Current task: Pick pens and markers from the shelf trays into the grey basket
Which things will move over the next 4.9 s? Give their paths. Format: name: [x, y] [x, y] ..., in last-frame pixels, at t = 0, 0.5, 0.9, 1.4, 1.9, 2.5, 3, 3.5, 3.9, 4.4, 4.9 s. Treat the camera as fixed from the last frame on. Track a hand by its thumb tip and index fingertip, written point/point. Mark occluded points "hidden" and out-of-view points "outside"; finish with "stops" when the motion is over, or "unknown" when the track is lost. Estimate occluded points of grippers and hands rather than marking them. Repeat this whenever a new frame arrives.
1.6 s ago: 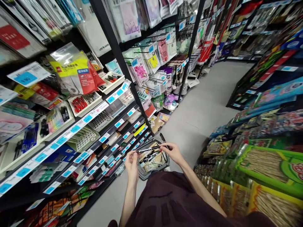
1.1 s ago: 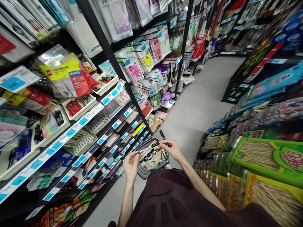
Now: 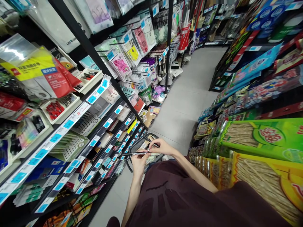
black marker with white label: [135, 154] [136, 154] [137, 153] [138, 151] [138, 150] [137, 156] [140, 157] [142, 159] [141, 160] [141, 151] [143, 150]
black marker with white label: [151, 142] [151, 143] [152, 142] [153, 138] [154, 137] [153, 135] [157, 136] [157, 135] [156, 134] hidden hidden
left hand: [150, 154]/[147, 151] [148, 153]/[146, 152] [142, 153]/[140, 152] [136, 152]/[133, 150] [136, 152]/[134, 151] [130, 151]/[131, 151] [137, 151]/[140, 150] [140, 151]/[142, 150] [141, 151]/[142, 150] [140, 151]/[140, 150] [136, 150]/[136, 152]
right hand: [149, 151]/[149, 150] [150, 153]/[149, 151] [151, 151]/[151, 150] [151, 146]/[152, 144] [151, 145]/[152, 144] [154, 136]/[150, 132] [156, 132]/[152, 136] [157, 133]/[155, 133] [155, 134]/[154, 132] [148, 148]/[147, 149] [150, 141]/[149, 143]

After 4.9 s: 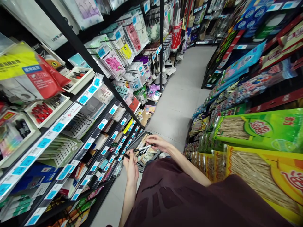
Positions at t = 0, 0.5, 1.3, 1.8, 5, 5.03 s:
black marker with white label: [140, 149] [141, 145] [142, 144] [135, 151] [66, 85] [67, 86]
left hand: [132, 151]/[133, 152] [128, 150]/[127, 153] [131, 150]/[130, 151] [124, 150]/[129, 150] [129, 162]/[132, 162] [129, 162]/[132, 162]
right hand: [146, 141]/[146, 142] [149, 142]/[148, 139] [148, 138]/[149, 140] [145, 152]/[146, 150] [72, 85]/[71, 87] [74, 88]/[73, 89]

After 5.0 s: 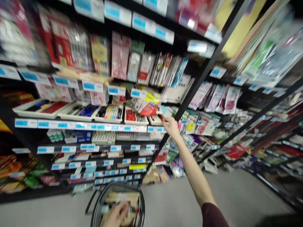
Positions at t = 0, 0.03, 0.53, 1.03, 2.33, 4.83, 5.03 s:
thick black marker with white lettering: hidden hidden hidden hidden [132, 204] hidden [132, 182]
left hand: [131, 203]/[131, 208] [131, 203]/[131, 208] [121, 211]/[120, 211] [109, 221]/[109, 220] [136, 198]/[135, 199] unknown
right hand: [164, 121]/[161, 120] [164, 123]/[161, 122] [146, 202]/[145, 203] outside outside unknown

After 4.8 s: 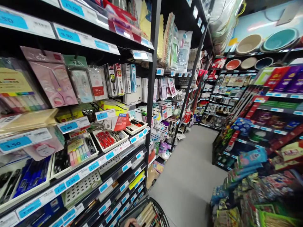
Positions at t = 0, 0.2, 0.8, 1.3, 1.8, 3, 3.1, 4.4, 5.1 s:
thick black marker with white lettering: hidden [148, 210] [161, 188] [163, 191] [164, 193] [163, 193] [163, 192] [163, 198] [168, 201]

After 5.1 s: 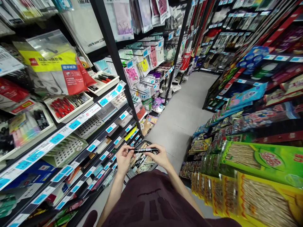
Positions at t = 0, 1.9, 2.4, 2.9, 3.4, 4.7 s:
thick black marker with white lettering: [145, 150] hidden [119, 89] [108, 84] [108, 84] [100, 86]
left hand: [133, 150]/[131, 149] [100, 132]/[103, 131] [74, 120]/[72, 114] [78, 120]/[78, 116] [79, 120]/[79, 116] [138, 174]/[138, 174]

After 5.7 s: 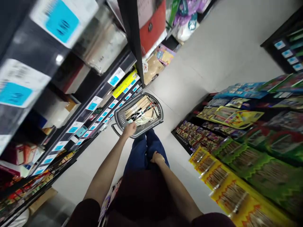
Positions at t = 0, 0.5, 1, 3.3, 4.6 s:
black marker with red cap: hidden [144, 110] [144, 110] [131, 126] [155, 113]
left hand: [135, 127]/[137, 127] [147, 132]/[148, 133] [145, 113]/[144, 112] [68, 198]/[89, 168] outside/[159, 191]
right hand: [149, 162]/[155, 152] [149, 158]/[156, 150] [151, 146]/[158, 138] [104, 212]/[110, 203] unknown

